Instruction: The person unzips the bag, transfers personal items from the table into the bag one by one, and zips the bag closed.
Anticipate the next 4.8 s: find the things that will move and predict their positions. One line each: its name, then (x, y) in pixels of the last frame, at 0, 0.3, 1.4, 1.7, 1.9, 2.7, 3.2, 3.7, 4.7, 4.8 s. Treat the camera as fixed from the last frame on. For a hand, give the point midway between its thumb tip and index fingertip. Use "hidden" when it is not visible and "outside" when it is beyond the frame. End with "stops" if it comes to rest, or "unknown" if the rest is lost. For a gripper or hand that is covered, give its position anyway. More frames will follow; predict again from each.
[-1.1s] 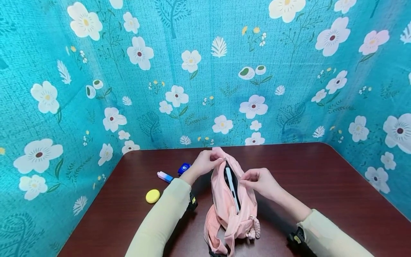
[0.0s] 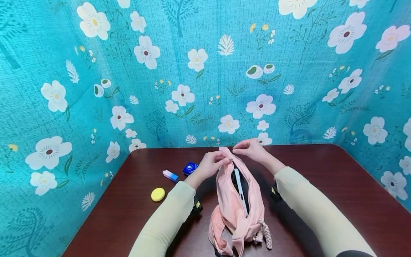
left hand: (233, 161) (234, 161) (236, 164) (239, 170) (240, 175) (242, 196) (239, 200) (238, 199) (241, 215) (240, 215)

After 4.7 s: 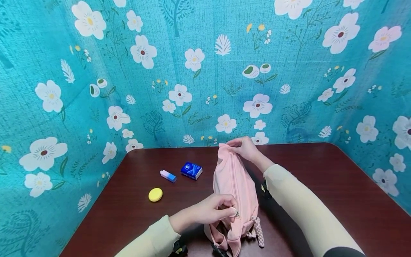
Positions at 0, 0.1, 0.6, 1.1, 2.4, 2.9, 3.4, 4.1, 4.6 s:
right hand: (231, 147) (232, 147) (240, 152) (255, 182) (255, 219) (254, 218) (254, 210) (249, 203) (247, 204)

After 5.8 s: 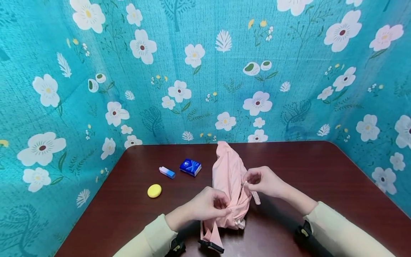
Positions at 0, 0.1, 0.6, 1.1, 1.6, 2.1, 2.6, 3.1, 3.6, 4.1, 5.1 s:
left hand: (233, 212) (233, 212) (232, 212) (233, 215) (233, 216) (233, 214) (232, 213) (232, 214) (232, 215) (233, 216) (232, 186)
right hand: (248, 186) (248, 182) (243, 168) (240, 154) (235, 150) (238, 153) (247, 164) (252, 178) (249, 179) (246, 181) (244, 180)

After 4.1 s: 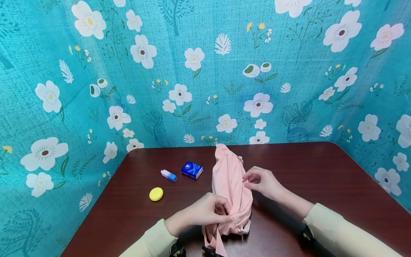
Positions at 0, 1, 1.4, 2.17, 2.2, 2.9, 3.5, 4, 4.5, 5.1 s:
left hand: (234, 219) (233, 189) (232, 190) (213, 187) (213, 186) (212, 189) (208, 188) (210, 189) (200, 174) (197, 165)
right hand: (247, 183) (245, 182) (245, 182) (257, 176) (258, 175) (254, 174) (257, 172) (253, 173) stops

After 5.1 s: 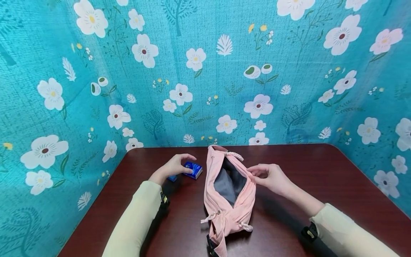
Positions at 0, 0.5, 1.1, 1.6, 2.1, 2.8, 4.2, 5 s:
blue tissue pack: (193, 170) (193, 170) (192, 170) (191, 162) (204, 165) (220, 172) (233, 181) (233, 185)
left hand: (197, 165) (196, 170) (195, 169) (193, 162) (206, 165) (219, 172) (234, 179) (217, 172)

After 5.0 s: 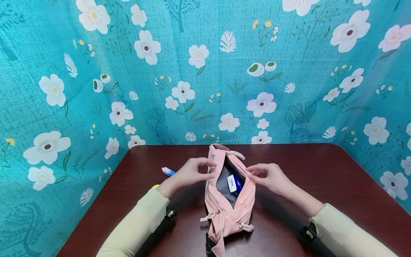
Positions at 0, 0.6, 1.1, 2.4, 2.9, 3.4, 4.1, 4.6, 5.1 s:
pink and blue highlighter: (168, 172) (168, 172) (172, 174) (174, 174) (179, 168) (194, 167) (212, 166) (223, 167) (223, 170)
left hand: (219, 171) (189, 166) (177, 169) (175, 175) (183, 170) (197, 169) (213, 167) (222, 169) (222, 171)

